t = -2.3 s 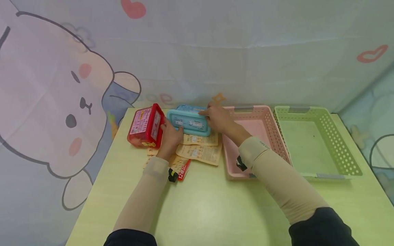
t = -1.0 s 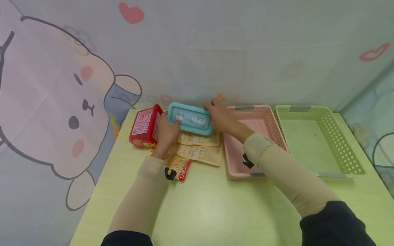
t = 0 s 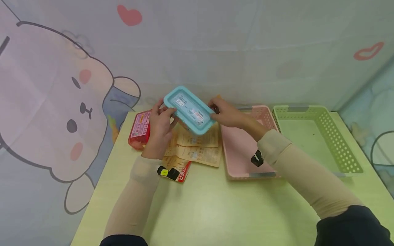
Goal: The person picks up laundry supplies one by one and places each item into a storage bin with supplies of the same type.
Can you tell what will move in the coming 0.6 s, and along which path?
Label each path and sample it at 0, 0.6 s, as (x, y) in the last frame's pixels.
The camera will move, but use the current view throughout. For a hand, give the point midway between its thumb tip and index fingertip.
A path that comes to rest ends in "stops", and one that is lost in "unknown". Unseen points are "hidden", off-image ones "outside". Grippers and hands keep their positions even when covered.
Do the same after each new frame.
light blue lidded box of laundry pods: (190, 111) (200, 116)
left hand: (170, 104) (179, 102)

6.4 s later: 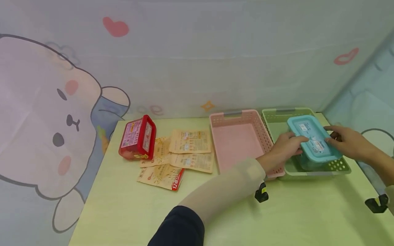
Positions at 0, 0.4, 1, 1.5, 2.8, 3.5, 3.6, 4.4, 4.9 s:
light blue lidded box of laundry pods: (313, 141) (318, 143) (321, 145) (321, 145) stops
left hand: (297, 135) (302, 138) (310, 146) (312, 151) (312, 152) (303, 158) (302, 158) (265, 145) (239, 137)
right hand: (316, 133) (320, 135) (324, 139) (325, 141) (324, 142) (310, 130) (308, 129) (286, 128) (272, 124)

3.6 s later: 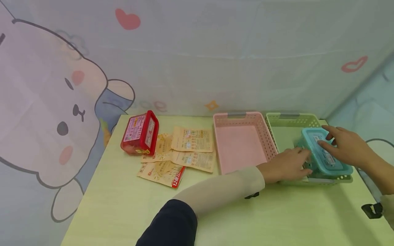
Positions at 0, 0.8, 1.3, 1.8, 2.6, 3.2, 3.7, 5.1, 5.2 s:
left hand: (303, 163) (267, 148) (242, 139) (225, 130) (195, 118) (173, 113) (152, 111) (148, 121) (148, 122)
right hand: (311, 135) (289, 133) (276, 127) (263, 125) (241, 123) (227, 121) (211, 116) (183, 124) (181, 125)

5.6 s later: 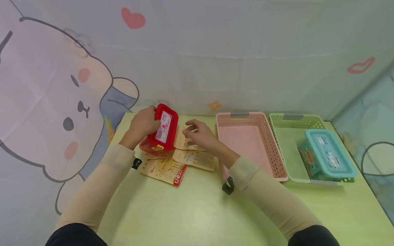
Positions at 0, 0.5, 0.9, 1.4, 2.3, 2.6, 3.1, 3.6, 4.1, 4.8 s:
red lidded box of laundry pods: (160, 130) (170, 126) (177, 128) (182, 133) (179, 136) (181, 134) (194, 128) (205, 126) (217, 123) (233, 124)
left hand: (159, 118) (169, 114) (173, 116) (174, 121) (172, 126) (174, 125) (184, 119) (194, 118) (205, 116) (221, 117)
right hand: (183, 127) (185, 129) (187, 129) (191, 130) (191, 131) (192, 129) (203, 123) (214, 120) (226, 117) (241, 115)

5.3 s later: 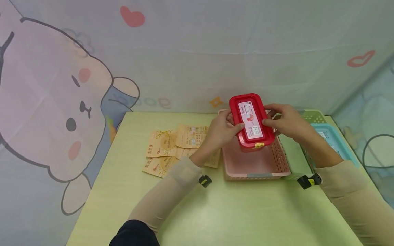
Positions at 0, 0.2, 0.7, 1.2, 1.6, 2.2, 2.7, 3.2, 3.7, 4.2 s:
red lidded box of laundry pods: (252, 122) (256, 123) (268, 121) (283, 121) (295, 123) (302, 126) (305, 132) (306, 140) (305, 146) (302, 148)
left hand: (236, 119) (240, 119) (250, 118) (264, 118) (274, 119) (281, 123) (283, 127) (285, 134) (287, 139) (283, 141)
right hand: (256, 116) (260, 116) (272, 115) (287, 114) (298, 116) (306, 120) (309, 125) (309, 134) (307, 141) (305, 144)

